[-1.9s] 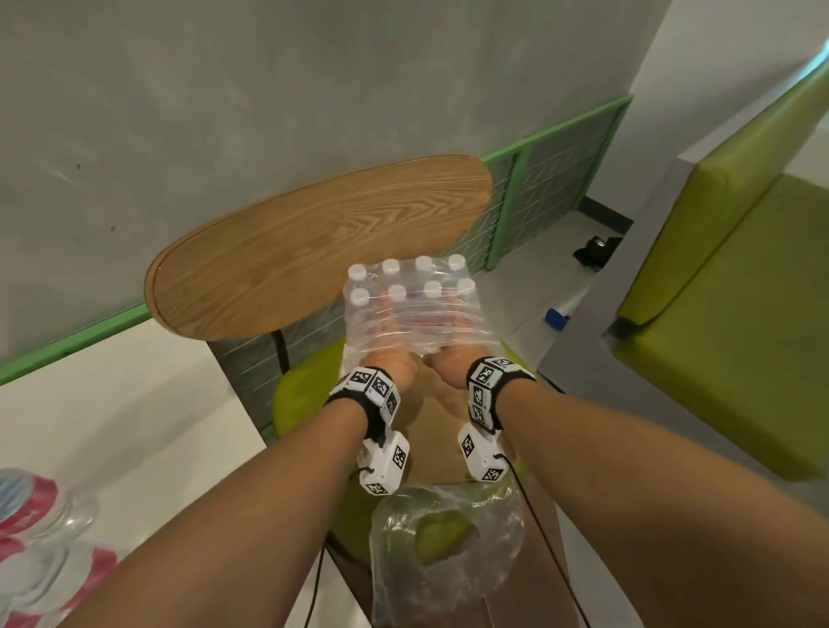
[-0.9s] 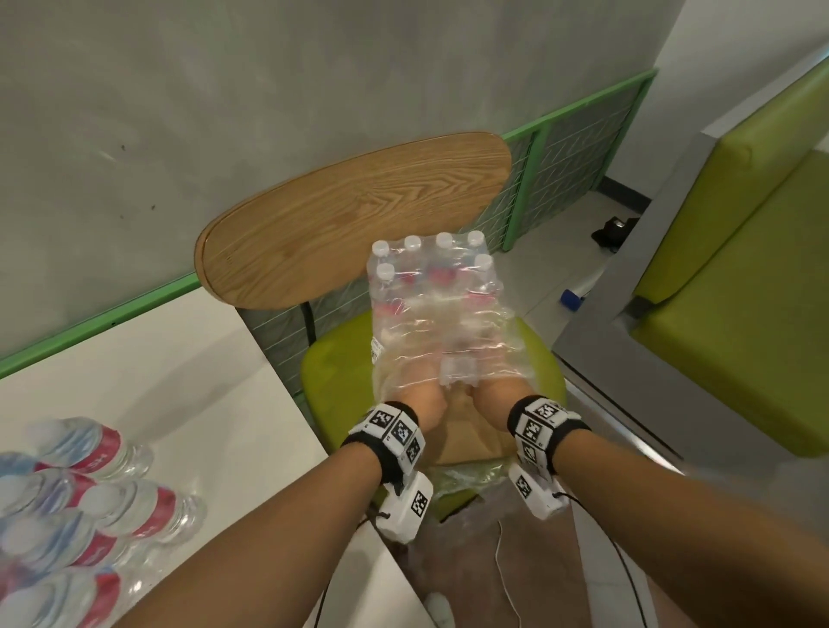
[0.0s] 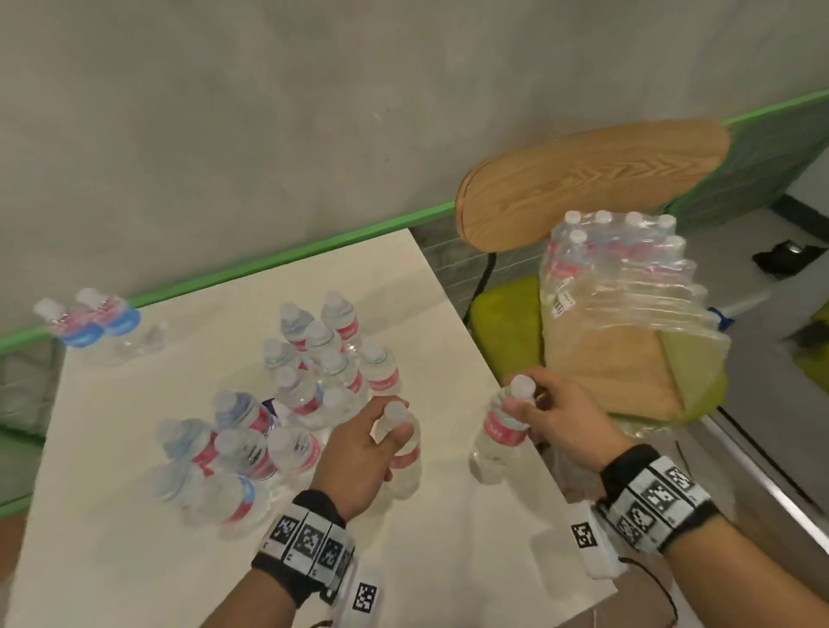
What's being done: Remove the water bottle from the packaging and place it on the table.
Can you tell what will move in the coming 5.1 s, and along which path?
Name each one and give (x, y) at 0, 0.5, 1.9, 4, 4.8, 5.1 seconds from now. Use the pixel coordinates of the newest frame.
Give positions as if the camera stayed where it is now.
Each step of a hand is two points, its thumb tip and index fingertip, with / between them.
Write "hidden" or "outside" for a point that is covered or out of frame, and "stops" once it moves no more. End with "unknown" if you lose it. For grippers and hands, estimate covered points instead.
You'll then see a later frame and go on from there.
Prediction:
small clear water bottle: (402, 448) (332, 460) (327, 435) stops
small clear water bottle: (501, 430) (395, 416) (380, 391) stops
small clear water bottle: (570, 258) (570, 258) (570, 258) (603, 340) (385, 486) (315, 502)
small clear water bottle: (663, 260) (663, 260) (663, 260) (642, 345) (470, 459) (391, 470)
left hand: (406, 423)/(408, 406) (339, 458)/(329, 428) (456, 410)/(460, 403) (608, 334)/(608, 340) (410, 497)/(396, 466) (340, 521)/(326, 479)
right hand: (505, 402)/(504, 385) (387, 424)/(382, 388) (564, 452)/(560, 441) (644, 341)/(634, 354) (461, 466)/(463, 446) (377, 498)/(390, 453)

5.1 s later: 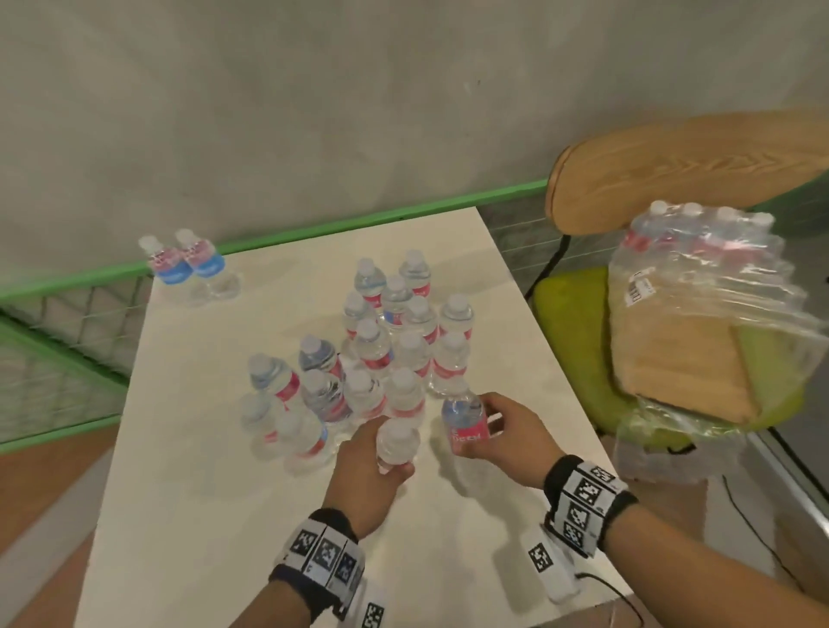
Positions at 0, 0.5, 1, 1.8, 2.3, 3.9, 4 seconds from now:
small clear water bottle: (396, 444) (380, 428) (386, 416) (394, 409) stops
small clear water bottle: (465, 427) (440, 400) (441, 393) stops
small clear water bottle: (684, 227) (684, 227) (684, 227) (684, 227) (684, 227) hidden (676, 292)
small clear water bottle: (719, 230) (719, 230) (719, 230) (719, 230) (719, 230) hidden (725, 302)
left hand: (412, 467)/(402, 427) (398, 446)/(376, 411) (404, 431)/(374, 407) (530, 480)/(517, 471) (710, 341)/(703, 332) unknown
right hand: (454, 449)/(464, 412) (434, 424)/(442, 379) (432, 414)/(455, 381) (587, 424)/(594, 412) (714, 319)/(709, 319) unknown

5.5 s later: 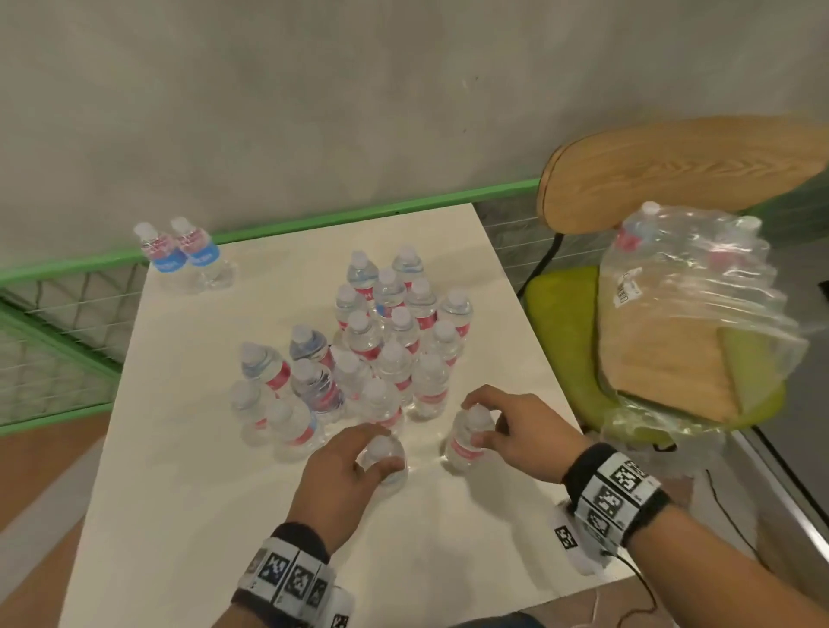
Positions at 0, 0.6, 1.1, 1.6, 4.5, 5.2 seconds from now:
small clear water bottle: (385, 461) (386, 439) hidden hidden hidden (380, 438)
small clear water bottle: (468, 438) (423, 422) hidden hidden hidden hidden
small clear water bottle: (636, 229) (636, 229) (636, 229) (636, 229) (614, 341) (514, 428)
small clear water bottle: (734, 242) (734, 242) (734, 242) (734, 242) (692, 362) (627, 423)
left hand: (399, 461)/(393, 435) (395, 441)/(383, 415) (522, 407)/(517, 393) (693, 378)/(693, 347) (661, 337)/(666, 349) (567, 432)/(556, 383)
right hand: (473, 438)/(467, 410) (429, 426)/(426, 392) (587, 423)/(581, 406) (716, 339)/(711, 350) (698, 360)/(686, 362) (623, 419)/(612, 410)

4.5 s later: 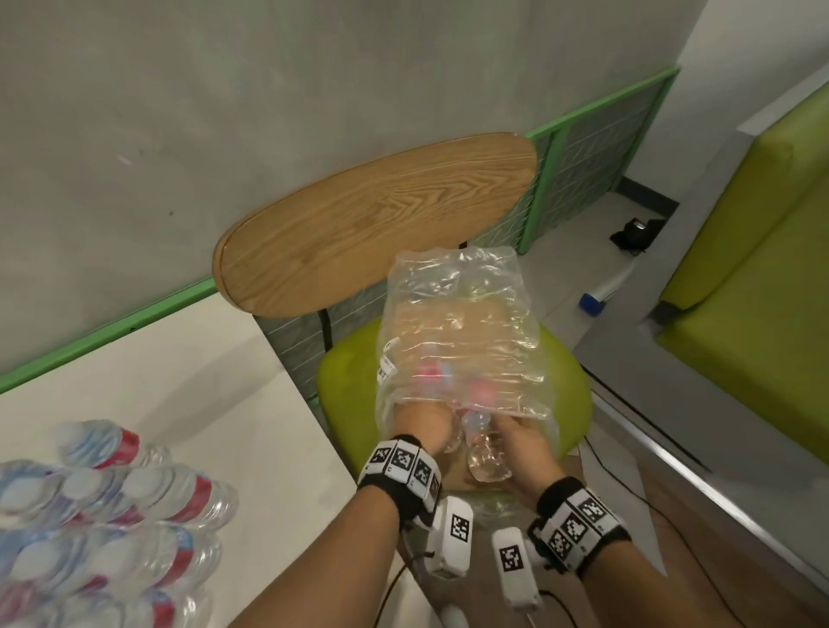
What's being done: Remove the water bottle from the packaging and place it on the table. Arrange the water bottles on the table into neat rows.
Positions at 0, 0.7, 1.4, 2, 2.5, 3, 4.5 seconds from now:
small clear water bottle: (435, 392) (331, 581) outside outside (276, 614) (292, 613) (292, 613)
small clear water bottle: (483, 425) (379, 622) outside outside outside outside hidden
left hand: (446, 405)/(453, 423) outside outside outside outside outside outside
right hand: (489, 419)/(478, 427) (373, 618)/(375, 585) outside outside outside outside outside

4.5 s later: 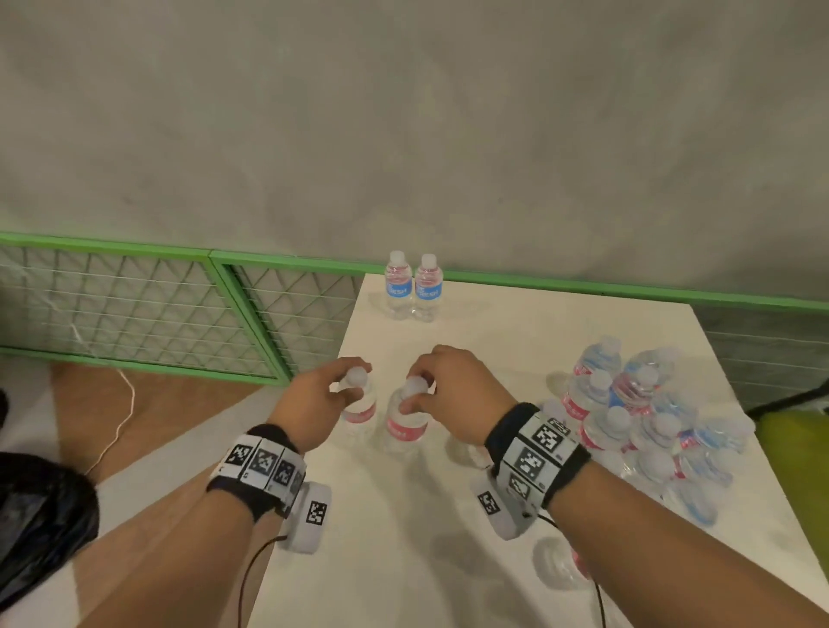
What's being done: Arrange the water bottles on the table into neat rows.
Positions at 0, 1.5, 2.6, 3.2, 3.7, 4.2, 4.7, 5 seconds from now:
small clear water bottle: (359, 404) (395, 313) (399, 311) stops
small clear water bottle: (408, 417) (426, 312) (428, 313) (427, 312) (428, 312) hidden hidden hidden
left hand: (358, 394)/(370, 367) (399, 295)/(391, 274) (394, 287)/(396, 273) stops
right hand: (399, 408)/(411, 388) (428, 288)/(422, 273) (431, 289)/(431, 289) stops

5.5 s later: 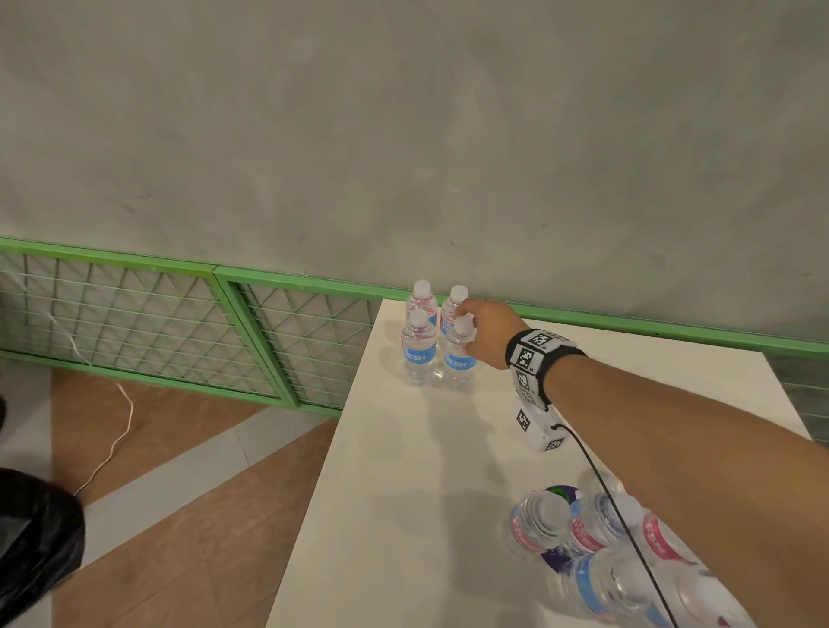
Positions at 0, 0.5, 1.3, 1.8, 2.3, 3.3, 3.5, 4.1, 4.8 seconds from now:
small clear water bottle: hidden hidden outside outside outside (375, 476) (393, 430) (415, 388) (416, 381)
small clear water bottle: hidden hidden outside outside outside (443, 496) (451, 442) (457, 391) (454, 386)

